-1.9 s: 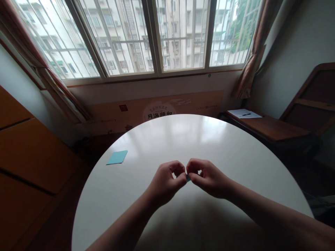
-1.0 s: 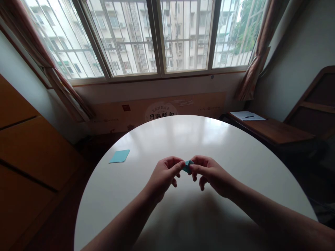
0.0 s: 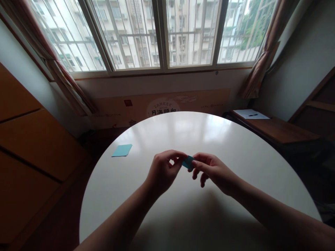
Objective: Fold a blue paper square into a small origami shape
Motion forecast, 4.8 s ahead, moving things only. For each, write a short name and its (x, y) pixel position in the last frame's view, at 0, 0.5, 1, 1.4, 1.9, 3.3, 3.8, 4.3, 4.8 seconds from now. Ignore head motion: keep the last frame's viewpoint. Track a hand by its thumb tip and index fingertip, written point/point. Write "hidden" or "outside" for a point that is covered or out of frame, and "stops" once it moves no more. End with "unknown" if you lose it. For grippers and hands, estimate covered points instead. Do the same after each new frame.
left hand: (183, 159)/(188, 159) (187, 162)/(188, 165) (188, 163)/(191, 162) (189, 164)/(194, 160) (187, 161)/(189, 160) (189, 164)/(192, 163) (186, 166)/(187, 167) (185, 160)/(186, 160) (186, 160)/(188, 155)
right hand: (191, 163)/(189, 166) (190, 162)/(188, 165) (191, 161)/(186, 164) (191, 164)/(186, 161) (191, 162)/(185, 159) (191, 164)/(187, 163) (189, 166)/(186, 163) (191, 161)/(188, 164) (192, 159)/(190, 163)

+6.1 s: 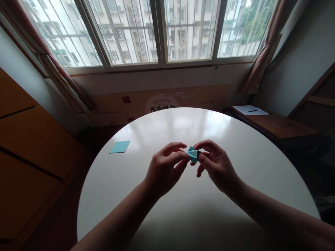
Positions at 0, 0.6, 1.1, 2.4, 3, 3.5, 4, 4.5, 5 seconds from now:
folded blue origami paper: (193, 154) (193, 155) (193, 157) (185, 159) (182, 157) (183, 156) (181, 152) (180, 153) (183, 155)
left hand: (188, 159)/(192, 160) (194, 161)/(187, 152) (197, 164)/(190, 156) (184, 157)/(183, 155) (185, 155)/(177, 157) (183, 155)/(182, 154) (186, 154)/(178, 156) (183, 153)/(177, 148) (186, 154)/(180, 154)
right hand: (194, 155)/(195, 151) (195, 152)/(197, 152) (191, 155)/(195, 153) (189, 159)/(188, 154) (188, 159)/(186, 155) (188, 160)/(188, 155) (187, 158)/(186, 157) (185, 162)/(186, 157) (185, 164)/(187, 156)

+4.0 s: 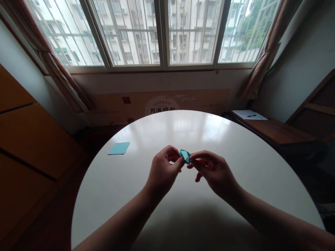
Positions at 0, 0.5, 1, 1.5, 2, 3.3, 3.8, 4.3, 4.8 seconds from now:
folded blue origami paper: (185, 156) (184, 157) (187, 160) (191, 159) (191, 159) (193, 162) (190, 160) (191, 161) (188, 160)
left hand: (189, 158)/(181, 161) (187, 157)/(181, 152) (190, 158)/(184, 158) (190, 157)/(186, 154) (189, 156)/(186, 157) (186, 160)/(191, 156) (187, 160)/(190, 156) (193, 160)/(191, 154) (193, 162)/(190, 153)
right hand: (191, 163)/(190, 161) (189, 167)/(190, 161) (189, 169)/(190, 161) (194, 163)/(191, 154) (190, 168)/(188, 154) (190, 166)/(188, 152) (192, 164)/(196, 158) (195, 164)/(192, 159) (195, 165)/(192, 159)

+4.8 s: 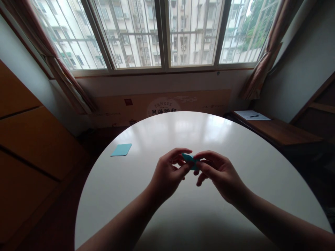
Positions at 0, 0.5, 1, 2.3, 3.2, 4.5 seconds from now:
left hand: (195, 163)/(192, 154) (195, 163)/(191, 153) (194, 160)/(190, 155) (187, 166)/(192, 162) (196, 164)/(194, 162) (199, 164)/(195, 164)
right hand: (197, 166)/(194, 160) (196, 164)/(198, 157) (198, 160)/(197, 160) (189, 172)/(193, 161) (189, 172)/(196, 163) (191, 170)/(195, 165)

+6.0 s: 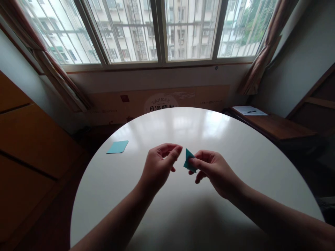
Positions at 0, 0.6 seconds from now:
left hand: (185, 149)/(183, 151) (188, 153)/(188, 159)

